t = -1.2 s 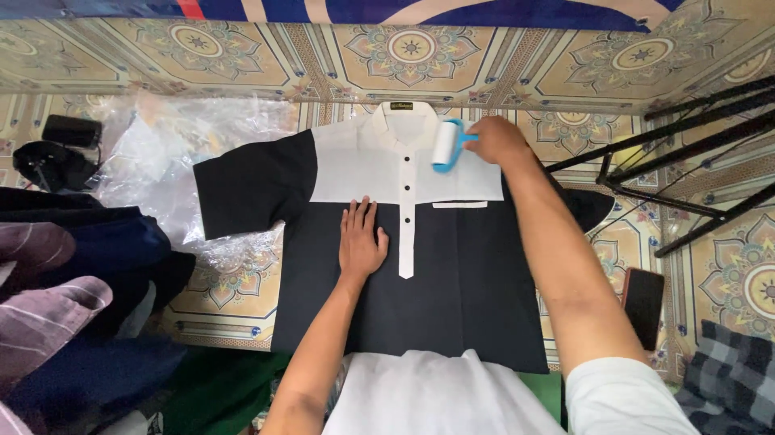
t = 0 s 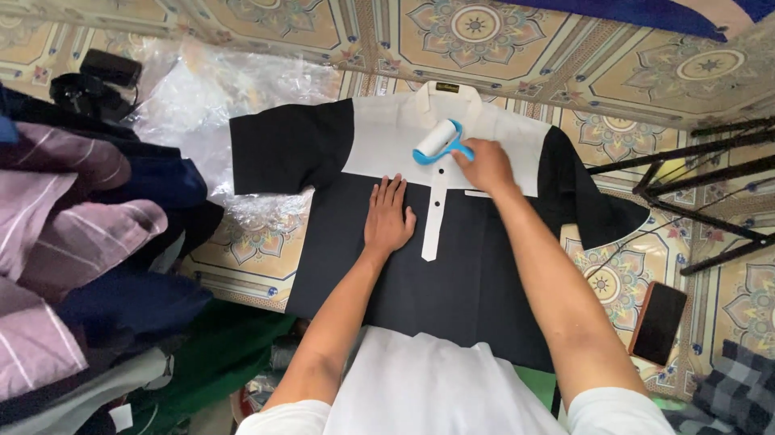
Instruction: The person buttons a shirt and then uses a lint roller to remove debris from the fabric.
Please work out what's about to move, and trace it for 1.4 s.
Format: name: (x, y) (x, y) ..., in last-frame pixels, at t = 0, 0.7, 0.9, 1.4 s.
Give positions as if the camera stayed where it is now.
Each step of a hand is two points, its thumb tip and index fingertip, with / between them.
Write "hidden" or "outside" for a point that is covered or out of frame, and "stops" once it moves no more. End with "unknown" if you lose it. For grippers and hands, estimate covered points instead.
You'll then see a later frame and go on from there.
blue and white lint roller: (441, 143) (443, 226) (450, 241) (426, 237)
left hand: (409, 208)/(405, 180) (401, 209)/(398, 183) (397, 207)/(398, 184) (390, 207)/(401, 192)
right hand: (456, 153)/(462, 148) (439, 242)/(453, 255) (462, 257)/(472, 254) (450, 248)/(446, 238)

